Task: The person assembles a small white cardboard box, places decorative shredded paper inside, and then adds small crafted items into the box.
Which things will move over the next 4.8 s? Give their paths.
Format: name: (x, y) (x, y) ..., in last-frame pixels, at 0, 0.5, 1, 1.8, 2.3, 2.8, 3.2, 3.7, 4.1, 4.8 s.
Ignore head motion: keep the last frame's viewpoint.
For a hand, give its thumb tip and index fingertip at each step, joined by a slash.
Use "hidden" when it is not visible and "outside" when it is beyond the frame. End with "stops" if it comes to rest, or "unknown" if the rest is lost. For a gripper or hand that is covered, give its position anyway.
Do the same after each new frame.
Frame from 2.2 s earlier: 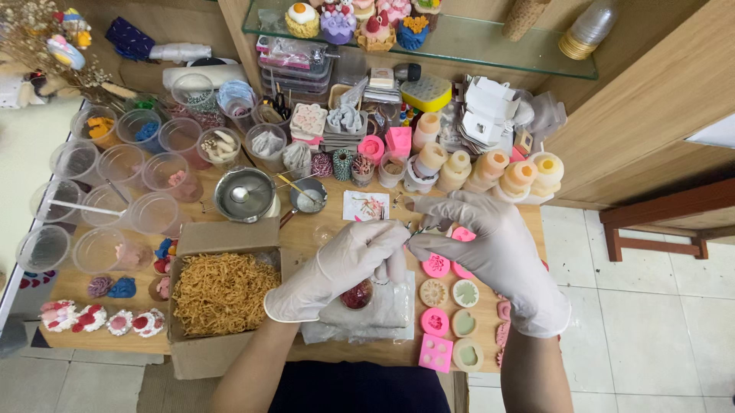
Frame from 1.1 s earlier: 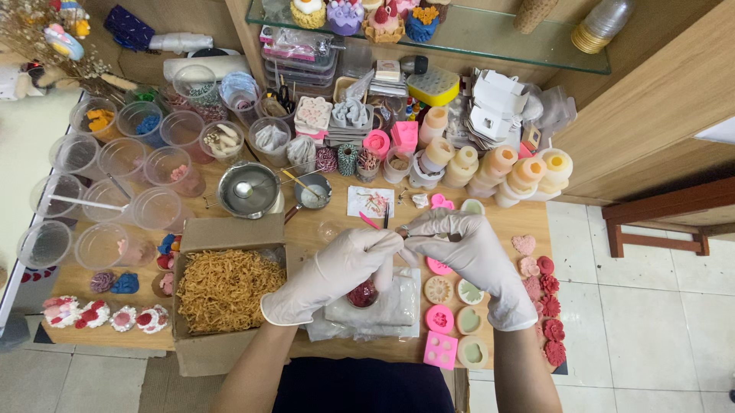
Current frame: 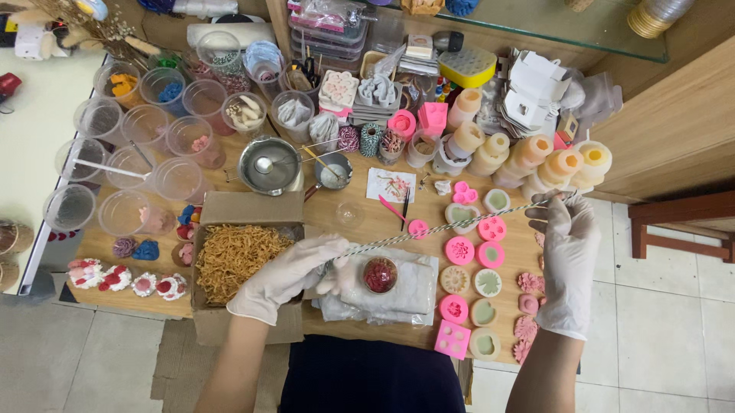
green and white twine: (436, 229) (523, 257) (506, 285) (410, 298) (397, 295) (402, 293) (392, 293) (389, 311) (387, 292) (392, 307)
left hand: (335, 251)/(340, 264) (360, 271)/(376, 285) (446, 247)/(478, 270) (374, 232)/(393, 204) (426, 305)/(448, 260) (416, 308)/(428, 258) (385, 295)/(389, 287) (372, 314)/(369, 322) (371, 299)/(369, 310) (371, 327)/(361, 326)
right hand: (557, 199)/(547, 195) (559, 252)/(552, 250) (596, 301)/(580, 293) (476, 353)/(494, 323) (410, 309)/(410, 297) (404, 314)/(401, 308) (396, 308)/(400, 305) (409, 303)/(407, 297) (410, 287)/(409, 279) (426, 313)/(435, 304)

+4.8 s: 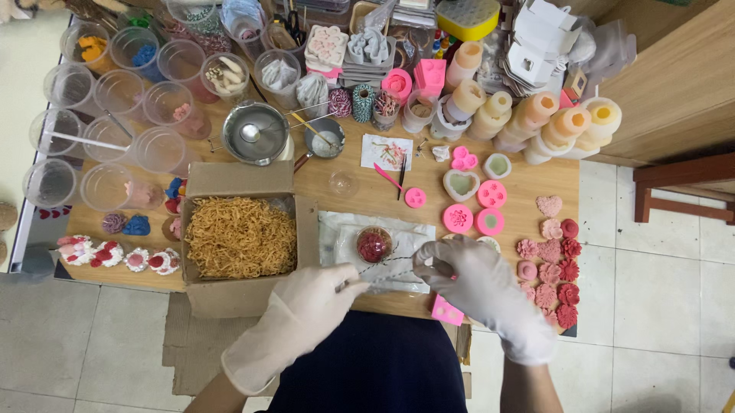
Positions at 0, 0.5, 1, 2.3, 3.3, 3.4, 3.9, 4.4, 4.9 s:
green and white twine: (385, 267) (378, 335) (385, 272) (370, 275) (373, 275) (359, 256) (355, 246) (360, 234) (353, 234)
clear dome container with red candle: (373, 244) (373, 244) (373, 244) (374, 234) (371, 204) (366, 197) (359, 189) (365, 195) (355, 168)
left hand: (363, 287)/(354, 286) (364, 306)/(362, 310) (350, 248)/(349, 256) (375, 249)/(377, 227) (367, 203)/(366, 195) (362, 197)/(357, 188) (354, 185)/(346, 176) (363, 191)/(348, 178) (353, 164)/(338, 151)
right hand: (420, 272)/(430, 262) (421, 288)/(423, 278) (395, 239)/(397, 233) (396, 238)/(394, 237) (368, 214)/(367, 206) (360, 224)/(358, 212) (366, 236)/(366, 224) (362, 253)/(364, 238) (368, 287)/(373, 278)

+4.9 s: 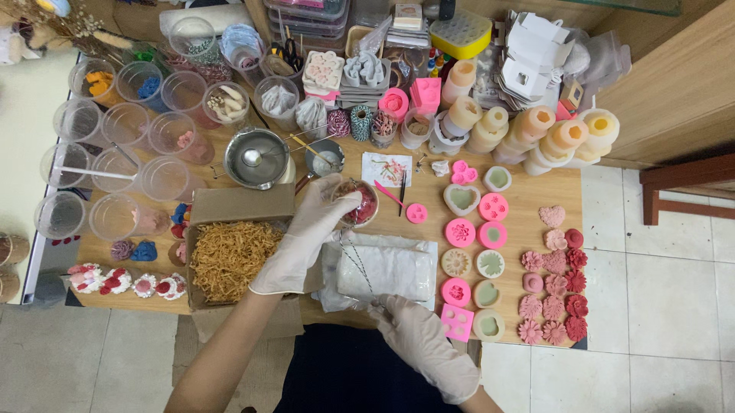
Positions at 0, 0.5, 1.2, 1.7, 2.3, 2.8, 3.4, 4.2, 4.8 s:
green and white twine: (358, 264) (367, 283) (389, 284) (383, 301) (379, 302) (360, 299) (357, 299) (346, 282) (353, 267)
clear dome container with red candle: (357, 204) (371, 206) (370, 232) (376, 260) (370, 267) (373, 268) (372, 267) (372, 264) (388, 264)
left hand: (356, 196)/(342, 181) (372, 197)/(361, 176) (367, 226)/(362, 209) (378, 255)/(371, 243) (373, 267)/(369, 252) (375, 269)/(365, 247) (369, 254)/(369, 248) (334, 260)/(333, 262) (331, 248)/(330, 252)
right hand: (375, 316)/(380, 306) (359, 260)/(352, 243) (391, 235)/(383, 230) (393, 247)/(392, 261) (388, 267)/(391, 258) (363, 291)/(369, 243) (370, 290)/(372, 243) (368, 287)/(370, 244) (386, 288)/(393, 243)

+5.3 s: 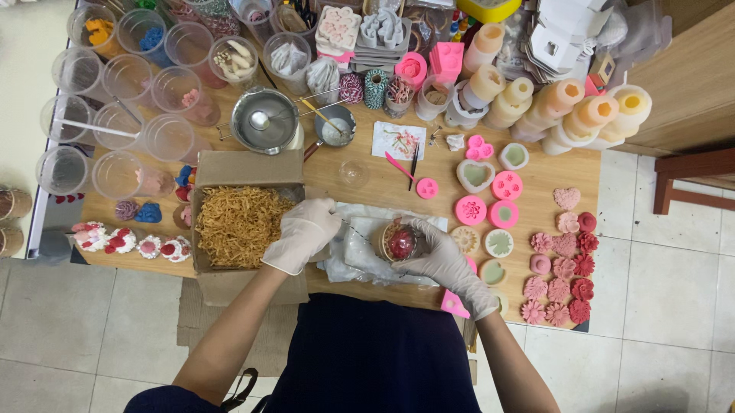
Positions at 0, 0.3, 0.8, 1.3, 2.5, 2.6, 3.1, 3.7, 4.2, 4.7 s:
green and white twine: (358, 233) (357, 230) (363, 237) (412, 249) (400, 225) (401, 234) (397, 232) (398, 245) (394, 249) (394, 250)
clear dome container with red candle: (399, 242) (392, 248) stops
left hand: (337, 214)/(334, 215) (342, 213)/(338, 212) (353, 228)/(351, 234) (373, 247)/(371, 249) (395, 236)/(396, 234) (392, 234)/(393, 230) (392, 262)/(391, 256) (370, 283)/(372, 279) (357, 291)/(355, 289) (351, 294)/(351, 291)
right hand: (394, 268)/(399, 223) (388, 271)/(391, 229) (393, 280)/(400, 212) (434, 256)/(428, 236) (419, 232)/(416, 226) (414, 249)/(414, 243) (404, 239)/(393, 229) (422, 231)/(418, 226) (432, 229)/(427, 223) (439, 228)/(437, 223)

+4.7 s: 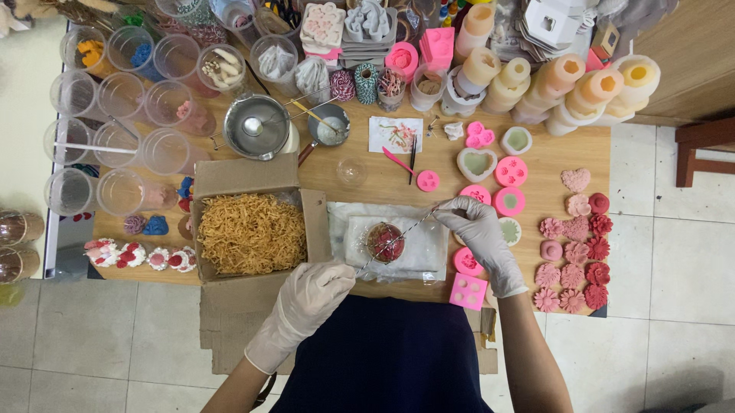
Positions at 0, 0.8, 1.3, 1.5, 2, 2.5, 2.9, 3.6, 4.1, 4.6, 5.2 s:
left hand: (350, 288)/(349, 285) (332, 275)/(333, 268) (369, 266)/(358, 257) (369, 274)/(369, 270) (380, 246)/(389, 239) (388, 238)/(374, 228) (390, 238)/(366, 235) (394, 246)/(393, 232) (390, 243)/(392, 235) (388, 242)/(388, 236) (387, 237)/(389, 229)
right hand: (438, 216)/(436, 210) (425, 235)/(424, 208) (407, 234)/(408, 227) (413, 237)/(414, 229) (404, 237)/(401, 230) (407, 238)/(405, 230) (406, 237)/(404, 230) (401, 242)/(400, 234) (407, 225)/(402, 209) (401, 238)/(399, 232) (400, 232)/(409, 234)

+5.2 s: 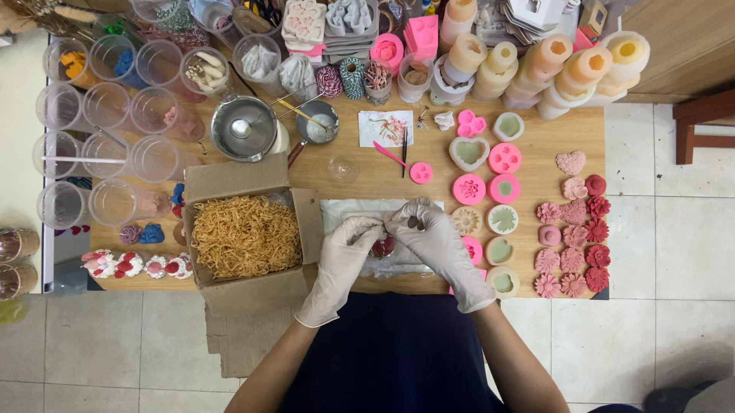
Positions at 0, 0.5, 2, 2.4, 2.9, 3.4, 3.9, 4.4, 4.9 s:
green and white twine: (385, 231) (383, 231) (382, 232) (383, 231) (380, 229) (380, 233) (383, 237) (375, 238) (372, 239)
left hand: (377, 233)/(379, 224) (379, 234)/(380, 229) (377, 238)/(372, 233) (379, 236)/(373, 232) (375, 239)/(371, 233) (376, 236)/(370, 236) (373, 247)/(368, 245) (377, 272)/(346, 227) (374, 265)/(356, 239)
right hand: (390, 227)/(399, 228) (387, 233)/(392, 239) (387, 238)/(393, 233) (392, 236)/(395, 230) (385, 234)/(383, 223) (388, 231)/(389, 226) (404, 233)/(406, 223) (399, 252)/(400, 225) (382, 262)/(393, 234)

